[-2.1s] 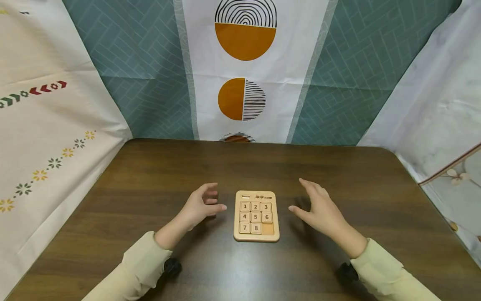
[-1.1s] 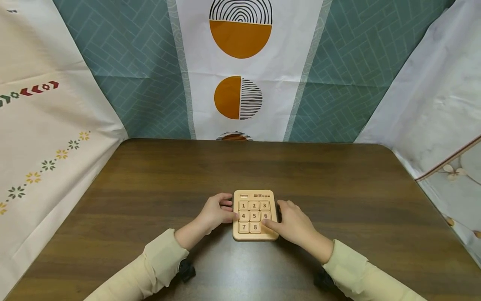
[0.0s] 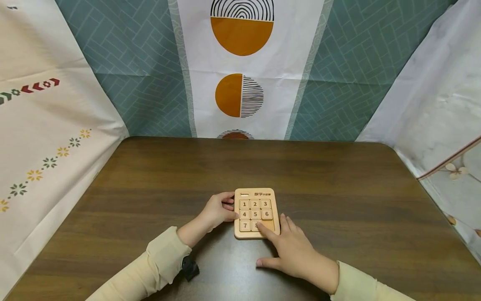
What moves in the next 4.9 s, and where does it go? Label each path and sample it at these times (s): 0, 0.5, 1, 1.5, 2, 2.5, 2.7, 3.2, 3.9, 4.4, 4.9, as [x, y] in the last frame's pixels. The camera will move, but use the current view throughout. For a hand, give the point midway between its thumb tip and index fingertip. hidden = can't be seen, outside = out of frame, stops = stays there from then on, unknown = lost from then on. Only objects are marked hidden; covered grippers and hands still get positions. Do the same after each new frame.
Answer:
wooden number 8 tile: [256, 226] [256, 226] [256, 226] [257, 224] [268, 224] [268, 223] [267, 224] hidden hidden hidden hidden
wooden number 7 tile: [245, 226] [245, 226] [245, 226] [245, 226] [245, 226] [245, 226] [245, 226] [245, 226] [244, 225] [255, 225] [255, 225]
right hand: [253, 243] [254, 243] [252, 245] [254, 242] [264, 241] [263, 244] [261, 242] [258, 237] [244, 247] [256, 248] [259, 246]

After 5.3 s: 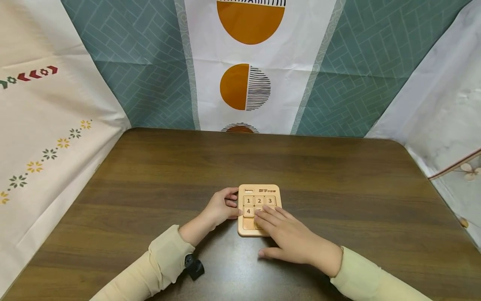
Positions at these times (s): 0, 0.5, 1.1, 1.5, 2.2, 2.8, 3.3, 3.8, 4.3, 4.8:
wooden number 4 tile: [249, 212] [248, 212] [248, 221] stops
wooden number 1 tile: [249, 201] [249, 201] [249, 201] [249, 201] [249, 201] [248, 212] stops
wooden number 2 tile: [259, 201] [259, 201] [259, 201] [259, 201] [259, 201] [259, 201] [260, 202] [254, 201] [249, 201] [249, 201]
right hand: [254, 236] [248, 232] [247, 245] [248, 246] [247, 224] [247, 237] [255, 224] [252, 224] [251, 222] [267, 220]

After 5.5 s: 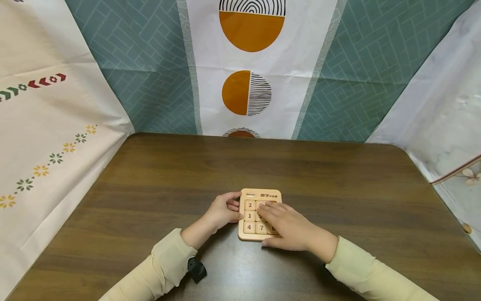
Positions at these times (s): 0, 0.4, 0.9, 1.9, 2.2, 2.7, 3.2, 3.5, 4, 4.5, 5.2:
wooden number 8 tile: [273, 228] [273, 228] [273, 228] [273, 228] [273, 228] [273, 228] [272, 221] [272, 215] stops
wooden number 7 tile: [262, 227] [262, 227] [262, 227] [262, 227] [262, 227] [262, 227] [262, 227] [262, 227] [261, 227] [264, 227] [273, 227]
wooden number 6 tile: hidden hidden [272, 216] [272, 205] stops
right hand: [258, 226] [259, 227] [268, 235] [267, 224] [269, 233] [270, 246] [269, 236] [268, 231] [262, 241] [262, 246] [272, 244]

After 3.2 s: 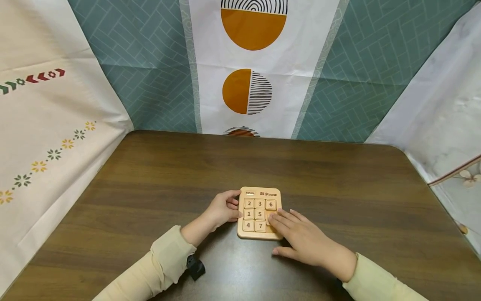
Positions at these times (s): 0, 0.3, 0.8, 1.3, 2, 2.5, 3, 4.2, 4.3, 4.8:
wooden number 7 tile: [260, 226] [260, 226] [261, 226] [263, 226] [272, 226] hidden hidden hidden hidden hidden
wooden number 4 tile: [248, 225] [248, 225] [248, 225] [248, 225] [248, 225] [248, 225] [249, 225] [261, 225] stops
right hand: [269, 235] [267, 230] [262, 240] [261, 245] [271, 243] [257, 242] [253, 244] [262, 246] [261, 246] [252, 234]

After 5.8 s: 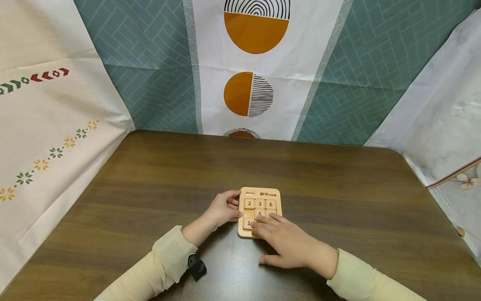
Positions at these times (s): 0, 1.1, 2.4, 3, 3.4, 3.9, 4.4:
wooden number 2 tile: [250, 203] [248, 211] stops
wooden number 3 tile: [260, 204] [260, 204] [258, 205] [250, 205] stops
wooden number 6 tile: [271, 204] [271, 204] hidden hidden [270, 204] [268, 205] [260, 205]
right hand: [254, 247] [248, 234] [255, 225] [250, 226] [261, 224] [263, 225] [256, 224]

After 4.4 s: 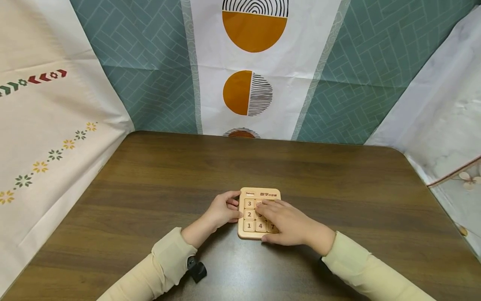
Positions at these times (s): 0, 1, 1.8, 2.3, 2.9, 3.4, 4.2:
wooden number 8 tile: [272, 214] [273, 211] [272, 204] stops
wooden number 7 tile: [271, 227] [271, 227] [271, 227] [273, 226] [272, 215] stops
right hand: [257, 223] [268, 226] [270, 237] [270, 244] [268, 232] [262, 237] [262, 244]

